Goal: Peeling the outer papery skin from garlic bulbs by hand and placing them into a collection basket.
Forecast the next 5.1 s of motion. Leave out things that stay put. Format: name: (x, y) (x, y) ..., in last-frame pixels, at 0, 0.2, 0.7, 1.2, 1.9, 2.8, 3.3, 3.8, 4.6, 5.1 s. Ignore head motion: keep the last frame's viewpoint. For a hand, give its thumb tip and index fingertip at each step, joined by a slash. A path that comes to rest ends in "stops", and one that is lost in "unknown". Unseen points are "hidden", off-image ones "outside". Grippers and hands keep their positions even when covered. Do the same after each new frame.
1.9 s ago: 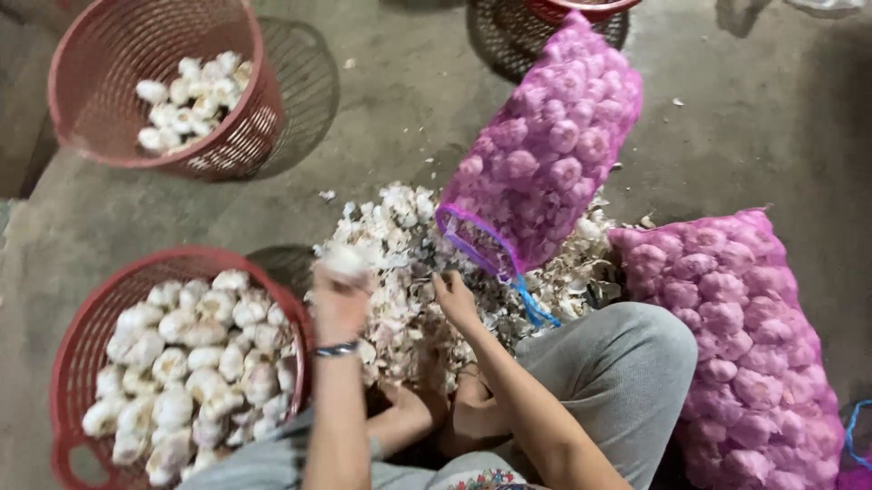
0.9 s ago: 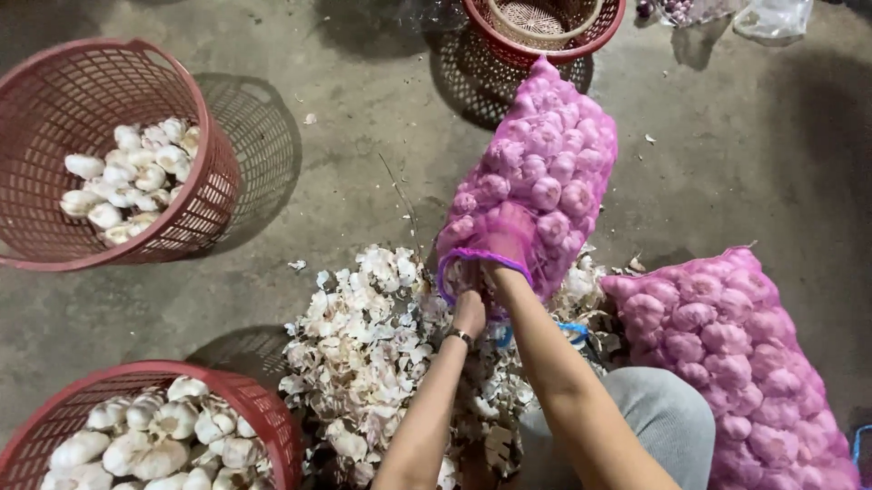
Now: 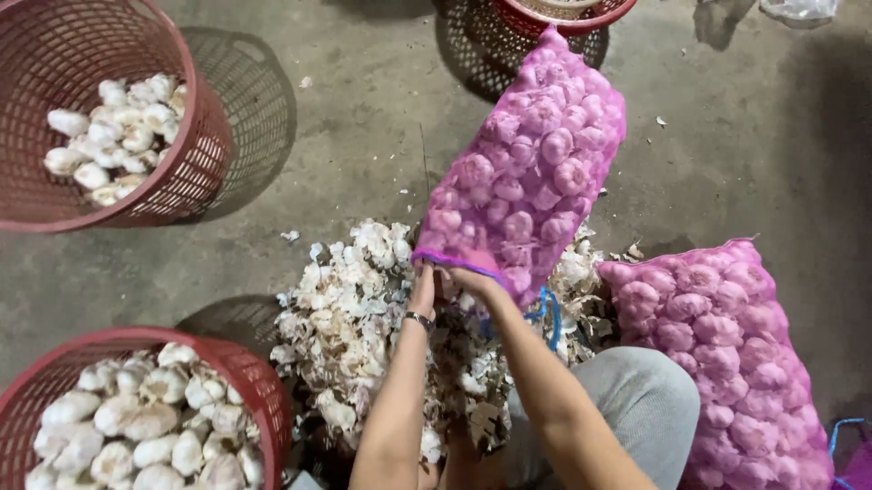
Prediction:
large garlic bulb: hidden (432, 315) (384, 424) outside outside outside (372, 489) (371, 487) outside (400, 466)
left hand: (430, 250)/(452, 268) (421, 294)/(425, 288) (369, 372)/(375, 350) (420, 434)/(418, 422) (399, 399)/(403, 393) (308, 421)/(328, 390) (374, 414)/(375, 388) (350, 408)/(375, 378) (369, 440)/(382, 390) (380, 419)/(377, 404)
right hand: (441, 272)/(445, 263) (427, 294)/(429, 271) (404, 352)/(407, 334) (405, 390)/(394, 398) (394, 416)/(381, 402) (383, 401)/(366, 393) (384, 402)/(384, 413) (415, 359)/(417, 395) (407, 393)/(401, 408) (432, 361)/(422, 375)

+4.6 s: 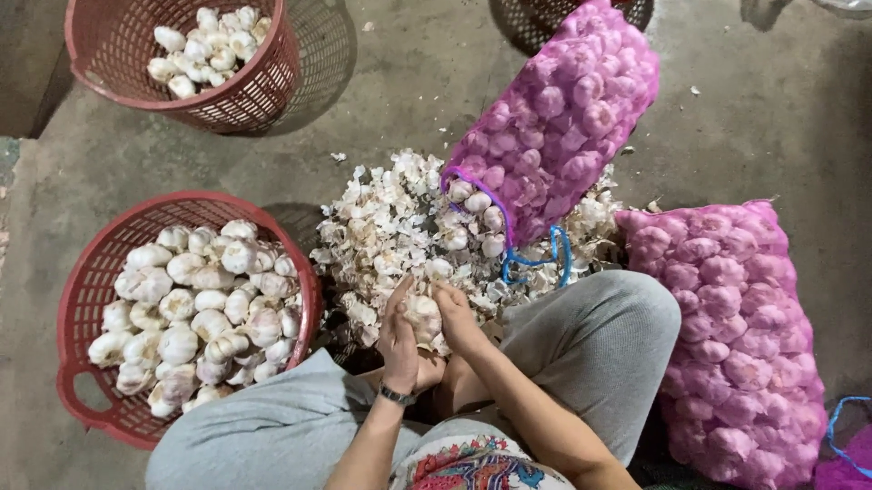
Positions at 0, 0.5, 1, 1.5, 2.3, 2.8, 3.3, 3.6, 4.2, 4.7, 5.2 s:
large garlic bulb: (421, 316) (424, 292) (420, 316) (420, 303) (128, 391) stops
white garlic bulb: hidden hidden hidden hidden (456, 253) (415, 287) (413, 290) (407, 299) (194, 274) hidden hidden
white garlic bulb: hidden hidden hidden hidden hidden (428, 258) (428, 258) (428, 258) (432, 268) (426, 280) (427, 281)
left hand: (395, 303)/(410, 271) (403, 301)/(401, 293) (404, 300)/(419, 279) (415, 305)/(411, 287) (358, 297)/(363, 282) (425, 302)/(397, 260) (432, 291)/(395, 259) (390, 283)/(405, 291) (357, 281)/(352, 264) (404, 289)/(408, 274) (413, 294)/(409, 289)
right hand: (428, 288)/(422, 298) (451, 280)/(440, 294) (429, 296)/(439, 321) (430, 276)/(445, 279) (439, 267)/(450, 256) (428, 266)/(427, 273) (411, 266)/(408, 279) (406, 275)/(398, 292) (437, 303)/(424, 278) (440, 252)/(424, 273) (412, 285)/(423, 277)

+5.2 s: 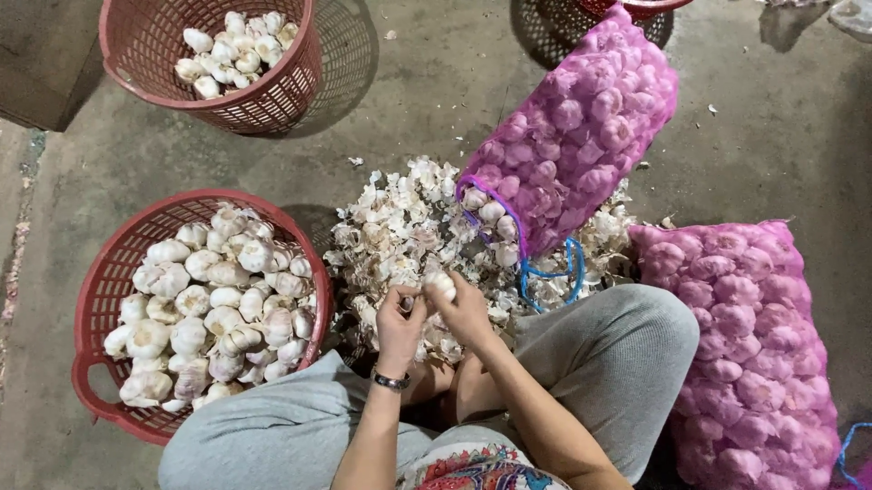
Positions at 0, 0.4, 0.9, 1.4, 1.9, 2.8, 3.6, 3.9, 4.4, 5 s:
white garlic bulb: (439, 286) (434, 299) (417, 304) (224, 294) hidden hidden hidden hidden hidden hidden
white garlic bulb: hidden hidden hidden hidden (383, 266) (423, 298) (283, 281) (253, 286) stops
white garlic bulb: hidden hidden hidden hidden hidden hidden hidden (512, 235) (453, 275) (454, 287)
left hand: (425, 299)/(421, 293) (455, 304)/(433, 268) (393, 285)/(406, 267) (436, 272)/(439, 250) (405, 268)/(388, 267) (419, 299)/(414, 279) (260, 277)/(285, 272) (331, 265)/(345, 254) (458, 287)/(445, 260) (470, 310)/(449, 269)
right hand: (424, 289)/(435, 282) (443, 268)/(437, 281) (430, 278)/(419, 289) (451, 267)/(450, 261) (436, 281)/(437, 273) (434, 281)/(418, 282) (434, 266)/(440, 259) (496, 255)/(505, 241) (461, 251)/(451, 253) (455, 285)/(450, 280)

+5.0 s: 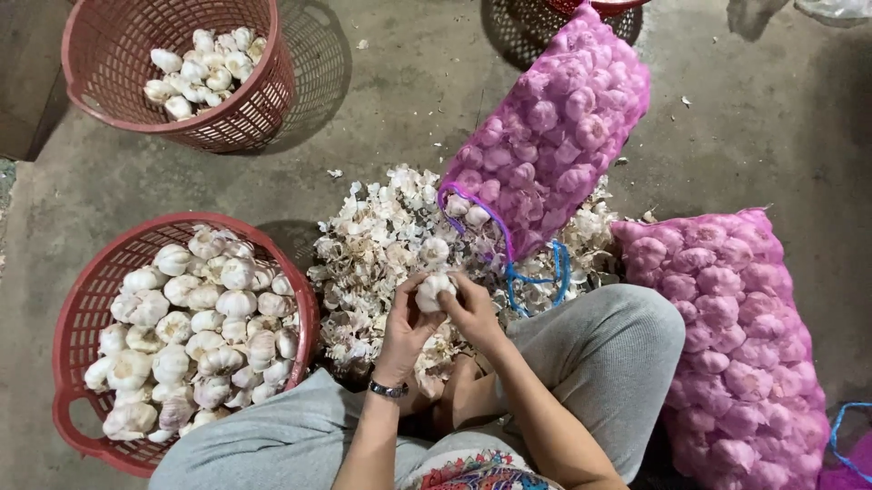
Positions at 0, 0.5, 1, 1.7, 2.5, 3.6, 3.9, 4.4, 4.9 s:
white garlic bulb: hidden hidden (473, 217) (473, 229) (432, 268) (400, 302) (386, 298) (155, 298) hidden
white garlic bulb: hidden hidden hidden hidden hidden (454, 210) (454, 210) (464, 215) (412, 247)
left hand: (451, 313)/(429, 273) (416, 305)/(425, 281) (403, 293)/(405, 274) (294, 315)/(304, 293) (389, 288)/(392, 261) (400, 308)/(399, 289) (399, 306)/(383, 278) (311, 315)/(304, 287) (402, 291)/(392, 274)
right hand: (436, 289)/(431, 284) (441, 276)/(443, 298) (416, 295)/(420, 291) (458, 246)/(475, 223) (450, 243)/(449, 264) (418, 302)/(422, 287) (414, 304)/(409, 285) (463, 224)/(460, 203) (426, 229)/(431, 235)

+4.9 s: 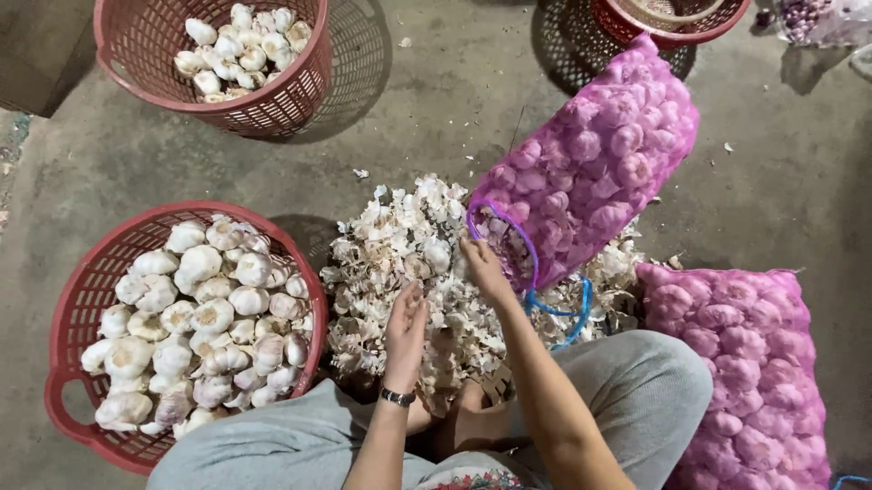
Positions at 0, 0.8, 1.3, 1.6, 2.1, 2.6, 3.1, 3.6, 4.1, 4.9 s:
white garlic bulb: (451, 263) (451, 263) (451, 263) (429, 268) (396, 276) (425, 327) (415, 339) (427, 344) (165, 366) hidden
white garlic bulb: (436, 255) (432, 307) (344, 201) outside hidden hidden hidden hidden hidden hidden
left hand: (426, 303)/(416, 283) (429, 324)/(419, 282) (338, 199)/(331, 194) (363, 274)/(365, 237) (389, 285)/(374, 263) (422, 331)/(414, 291) (434, 341)/(411, 286) (427, 360)/(403, 291) (287, 368)/(220, 342) (378, 446)/(408, 465)
right hand: (455, 240)/(457, 245) (441, 286)/(433, 281) (445, 281)/(450, 266) (439, 251)/(430, 224) (399, 278)/(410, 311) (440, 290)/(441, 326) (447, 284)/(440, 303) (426, 295)/(427, 310) (502, 227)/(513, 199) (481, 231)/(488, 205)

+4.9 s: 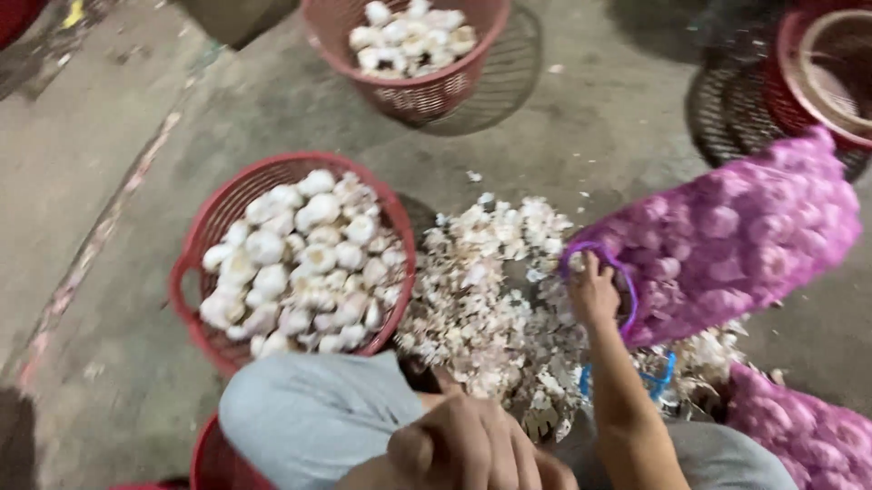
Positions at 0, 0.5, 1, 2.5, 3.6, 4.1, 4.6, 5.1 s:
open pink mesh sack of garlic: (715, 242) (715, 242) (715, 242) (715, 242) (715, 242) (715, 242) (754, 257) (767, 260)
white garlic bulb: hidden (589, 272) (567, 315) (498, 350) (510, 352) (387, 303) hidden hidden
white garlic bulb: hidden hidden hidden (588, 366) hidden hidden (658, 359) (529, 346)
left hand: (439, 453)/(459, 484) outside unknown
right hand: (572, 278)/(588, 255) (573, 294)/(587, 279) (550, 313)/(576, 305) (521, 339)/(512, 339) (543, 324)/(531, 337) (578, 330)/(607, 312) (654, 333)/(650, 354) (550, 331)/(526, 334)

